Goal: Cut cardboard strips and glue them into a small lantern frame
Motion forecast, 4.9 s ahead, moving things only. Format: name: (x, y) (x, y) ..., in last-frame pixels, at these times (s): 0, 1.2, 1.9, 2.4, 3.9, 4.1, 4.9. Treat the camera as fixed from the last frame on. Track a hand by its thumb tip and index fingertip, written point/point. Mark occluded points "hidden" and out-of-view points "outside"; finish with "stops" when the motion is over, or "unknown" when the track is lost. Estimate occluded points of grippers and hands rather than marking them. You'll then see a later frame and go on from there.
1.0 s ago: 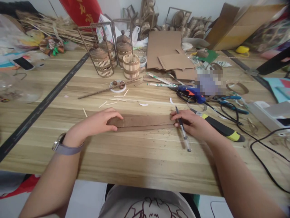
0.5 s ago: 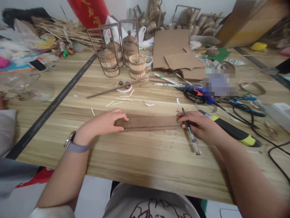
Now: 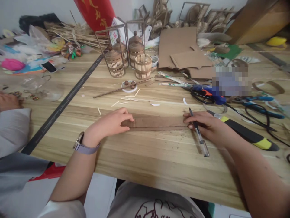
brown cardboard strip: (155, 122) (155, 122) (156, 123) (157, 123) (167, 123) (166, 123) (162, 122)
black and clear pen: (198, 133) (198, 132) (198, 133) (198, 132) (152, 134) (149, 134) (173, 129)
left hand: (127, 127)/(132, 123) (127, 127)/(132, 124) (130, 122)/(146, 120) (139, 117)/(166, 123) (155, 117)/(159, 108) unknown
right hand: (190, 124)/(184, 123) (189, 125)/(184, 123) (189, 125)/(183, 123) (189, 125)/(183, 123) (133, 132)/(130, 130) (133, 132)/(129, 130) (152, 129)/(148, 129)

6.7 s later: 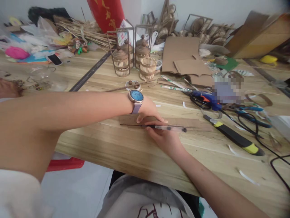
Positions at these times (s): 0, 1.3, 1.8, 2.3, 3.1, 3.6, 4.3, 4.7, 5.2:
brown cardboard strip: hidden (153, 122) (163, 111) (160, 102) stops
brown cardboard strip: (167, 130) (167, 130) (163, 123) (163, 123) (155, 117) stops
black and clear pen: (166, 128) (175, 97) stops
black and yellow utility knife: (233, 136) (233, 136) (233, 136) (225, 127) (205, 134) (211, 129) (204, 127) (204, 130) (211, 133)
right hand: (148, 127)/(144, 126) (179, 124)/(175, 117) (193, 113)/(189, 110) (212, 127)/(216, 124) (191, 112)/(190, 119) (205, 108)/(201, 113) (198, 116)/(193, 111) (196, 119)/(194, 114) (195, 122)/(197, 134)

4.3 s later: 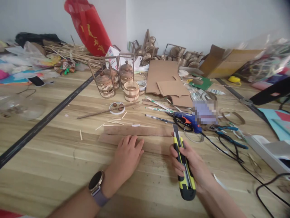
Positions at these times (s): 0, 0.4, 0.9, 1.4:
brown cardboard strip: (141, 144) (141, 144) (138, 147) (133, 143)
black and yellow utility knife: (183, 162) (183, 168) (189, 172) (161, 155)
left hand: (140, 149)/(142, 141) (137, 149)/(141, 143) (135, 141)/(142, 132) (145, 133)/(146, 121)
right hand: (177, 147)/(174, 138) (175, 152)/(174, 142) (174, 156)/(178, 169) (156, 154)/(161, 157)

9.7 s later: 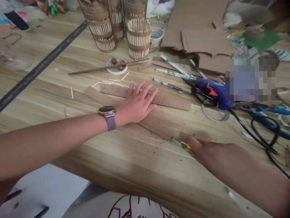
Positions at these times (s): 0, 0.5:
left hand: (155, 105)/(158, 91) (151, 94)/(155, 83)

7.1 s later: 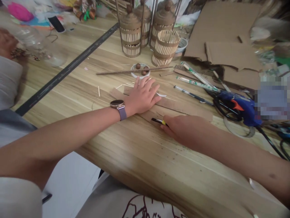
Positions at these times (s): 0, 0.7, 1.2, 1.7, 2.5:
black and yellow utility knife: (167, 125) hidden hidden (225, 158) (196, 139)
left hand: (160, 98)/(159, 86) (159, 98)/(159, 88) (158, 98)/(159, 88) (159, 98)/(159, 88) (167, 97)/(167, 86)

